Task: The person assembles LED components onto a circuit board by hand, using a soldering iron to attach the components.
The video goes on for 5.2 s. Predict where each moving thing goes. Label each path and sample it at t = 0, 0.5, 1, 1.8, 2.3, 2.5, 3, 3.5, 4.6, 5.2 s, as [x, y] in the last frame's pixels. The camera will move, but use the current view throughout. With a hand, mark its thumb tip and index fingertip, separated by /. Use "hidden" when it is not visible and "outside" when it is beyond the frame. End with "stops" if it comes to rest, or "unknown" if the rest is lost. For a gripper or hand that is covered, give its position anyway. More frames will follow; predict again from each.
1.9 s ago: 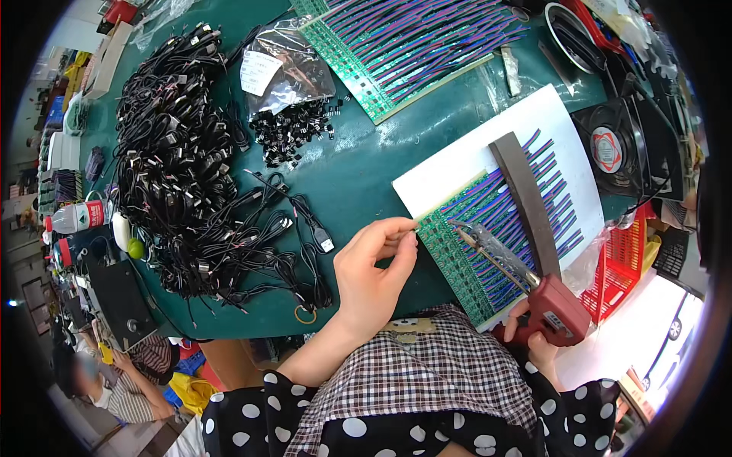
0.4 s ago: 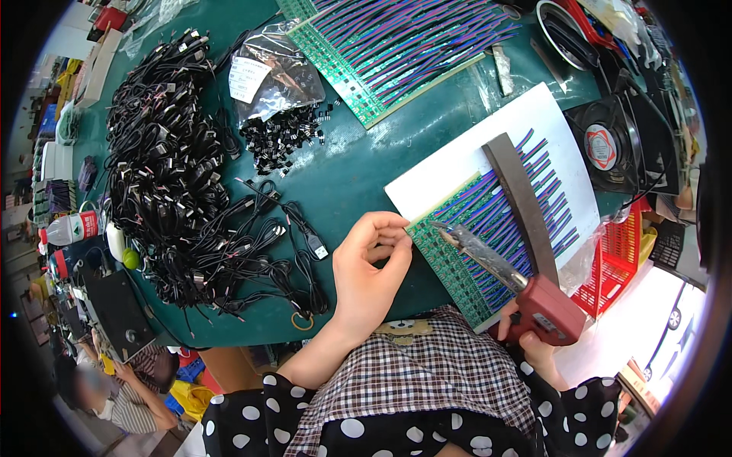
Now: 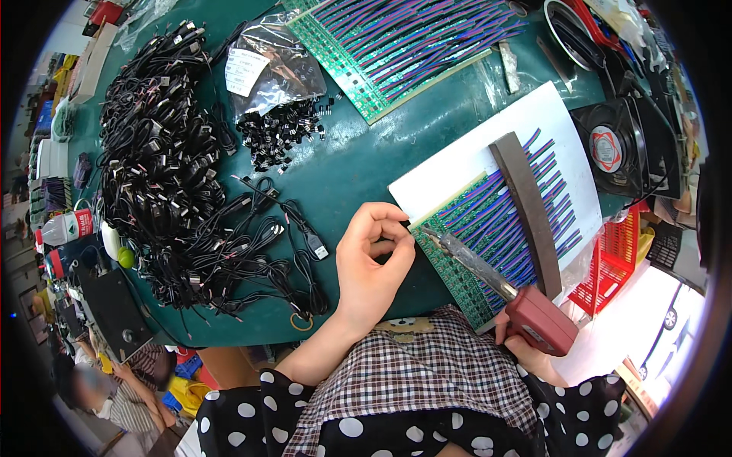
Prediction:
small black LED component: hidden hidden hidden hidden [372, 239] [368, 236] [415, 248] [409, 236] [413, 244] [413, 244]
left hand: [407, 241]/[403, 218] [409, 238]/[402, 213] [408, 238]/[400, 212] [371, 253]/[362, 225] [363, 246]/[360, 240] [361, 245]/[364, 237] [405, 247]/[394, 224] [411, 244]/[394, 222] [358, 267]/[348, 241] [342, 250]/[340, 239]
right hand: [496, 344]/[499, 317] [492, 344]/[501, 303] [496, 348]/[502, 304] [492, 345]/[502, 309] [516, 347]/[515, 302] [515, 344]/[517, 300] [511, 347]/[515, 307] [493, 342]/[504, 305] [523, 347]/[516, 307] [517, 343]/[517, 304]

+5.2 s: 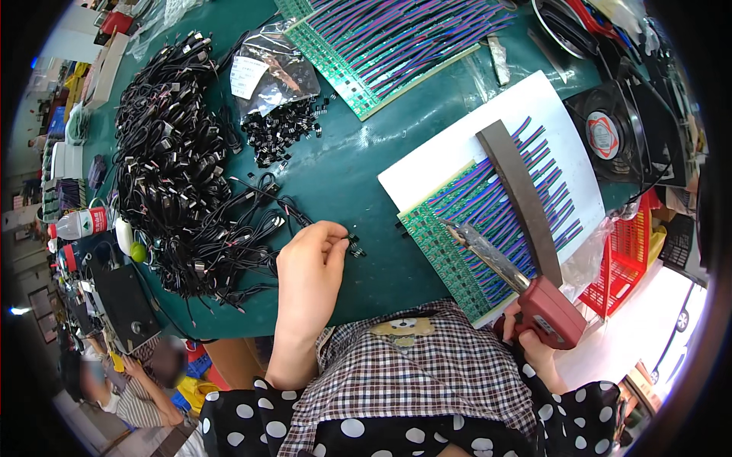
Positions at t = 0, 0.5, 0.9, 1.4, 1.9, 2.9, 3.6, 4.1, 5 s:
red soldering gun: [546, 306] [547, 309] [539, 314] [528, 316] [525, 319] [545, 313] [539, 317] [531, 319] [546, 316]
small black LED component: [348, 238] [417, 252] [413, 243] [413, 242] [413, 242] [411, 244] hidden hidden hidden
small black LED component: hidden hidden hidden hidden hidden [382, 244] [416, 252] [418, 250] [415, 244]
left hand: [340, 242]/[338, 231] [412, 258]/[412, 246] [409, 247]/[388, 239] [411, 245]/[392, 247] [410, 245]/[391, 247] [371, 250]/[370, 245] [415, 254]/[408, 248] [416, 253]/[409, 248] [383, 250]/[370, 235]
right hand: [515, 339]/[516, 299] [518, 342]/[516, 298] [503, 353]/[507, 305] [498, 347]/[509, 298] [494, 343]/[507, 300] [512, 347]/[514, 306] [510, 350]/[507, 315] [502, 350]/[510, 305] [517, 347]/[511, 315]

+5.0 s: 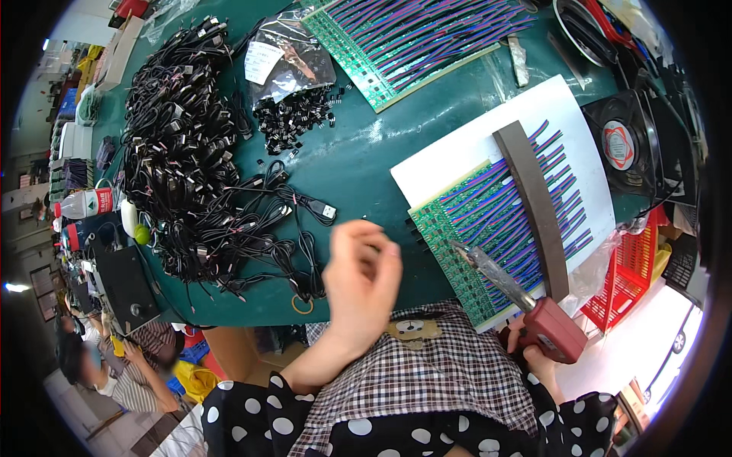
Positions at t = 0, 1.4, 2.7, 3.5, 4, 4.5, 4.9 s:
red soldering gun: [549, 324] [535, 330] [548, 326] [550, 327] [543, 331] [534, 331] [533, 332]
small black LED component: hidden hidden [365, 244] [432, 271] [431, 265] stops
left hand: [389, 247]/[377, 230] [429, 259]/[415, 246] [362, 249]/[352, 241] [430, 273]/[419, 263] [430, 268]/[412, 264] [430, 266]/[413, 269] [431, 266]/[415, 270]
right hand: [518, 354]/[514, 321] [504, 360]/[516, 312] [520, 358]/[519, 315] [523, 360]/[518, 320] [516, 361]/[514, 322] [507, 362]/[516, 313] [504, 362]/[513, 315]

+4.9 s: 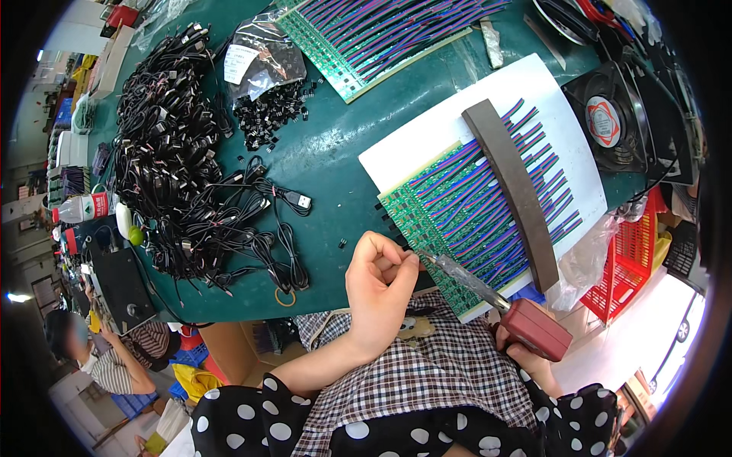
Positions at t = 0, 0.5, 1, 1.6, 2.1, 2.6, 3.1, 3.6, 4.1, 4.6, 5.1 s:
red soldering gun: [527, 323] [524, 324] [540, 324] [541, 321] [540, 326] [530, 328] [527, 327] [526, 329] [525, 329] [550, 314] [549, 315]
small black LED component: [342, 243] [342, 243] [342, 243] [362, 249] [422, 266] [410, 254] [411, 254] [412, 251] [410, 253] hidden hidden
left hand: [414, 256]/[397, 260] [414, 254]/[394, 259] [402, 259]/[386, 252] [355, 250]/[355, 247] [416, 270]/[418, 262] [415, 264]/[401, 244] [416, 265]/[402, 244] [418, 263]/[405, 243] [415, 263]/[401, 243] [342, 215]/[334, 187] [278, 140]/[272, 140]
right hand: [498, 355]/[506, 307] [494, 352]/[505, 306] [510, 357]/[507, 323] [509, 353]/[508, 323] [513, 355]/[510, 320] [499, 355]/[510, 313] [501, 358]/[508, 312] [494, 358]/[507, 312] [496, 361]/[506, 315] [523, 342]/[518, 311] [520, 344]/[516, 312]

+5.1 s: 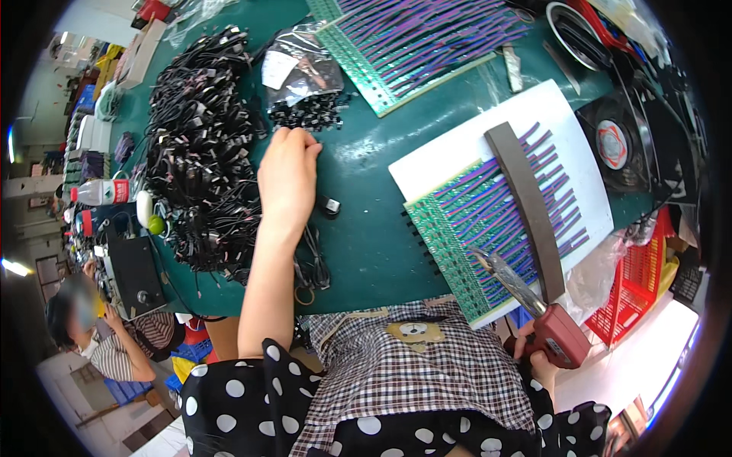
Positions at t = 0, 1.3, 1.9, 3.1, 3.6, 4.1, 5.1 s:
red soldering gun: [556, 330] [551, 337] [553, 337] [535, 348] [533, 346] [540, 349] [548, 341]
handful of small black components: [300, 126] [373, 223] [377, 227] stops
small black LED component: hidden hidden [382, 257] [434, 269] [434, 268] [433, 268] hidden
left hand: [311, 146]/[305, 146] [389, 226]/[380, 205] [380, 264]/[375, 256] [437, 278]/[422, 257] [437, 277]/[423, 258] [437, 277]/[422, 258] [420, 289]/[421, 285]
right hand: [526, 358]/[525, 325] [522, 364]/[520, 330] [523, 363]/[521, 329] [510, 376]/[517, 335] [503, 374]/[517, 328] [511, 378]/[516, 337] [528, 371]/[525, 328]

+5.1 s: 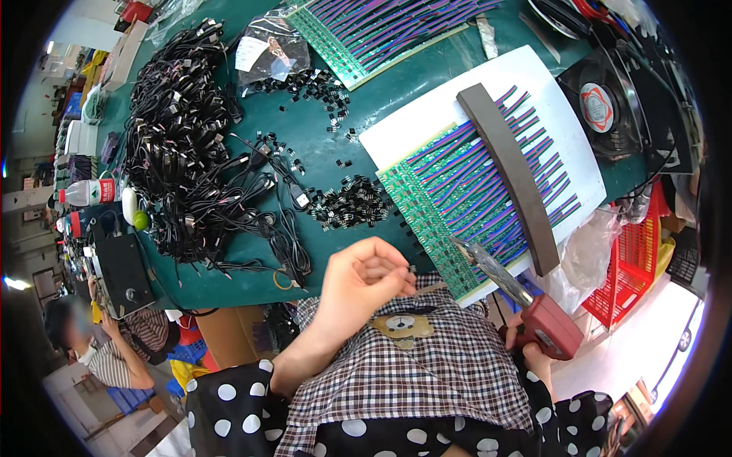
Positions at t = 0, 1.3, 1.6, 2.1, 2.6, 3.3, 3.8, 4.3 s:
red soldering gun: [546, 321] [530, 329] [531, 333] [545, 326] [543, 327] [542, 329] [531, 331] [543, 332]
small black LED component: [411, 270] [421, 253] [419, 253] hidden hidden hidden hidden hidden
small black LED component: hidden hidden hidden hidden [344, 228] [427, 263] stops
left hand: [402, 268]/[402, 263] [424, 261]/[412, 253] [423, 262]/[411, 253] [348, 239]/[338, 228] [339, 235]/[337, 230] [429, 270]/[418, 267] stops
right hand: [526, 354]/[519, 309] [506, 359]/[510, 314] [509, 363]/[511, 320] [527, 358]/[515, 321] [523, 360]/[514, 318] [521, 363]/[512, 328] [506, 362]/[515, 313] [520, 364]/[515, 324]

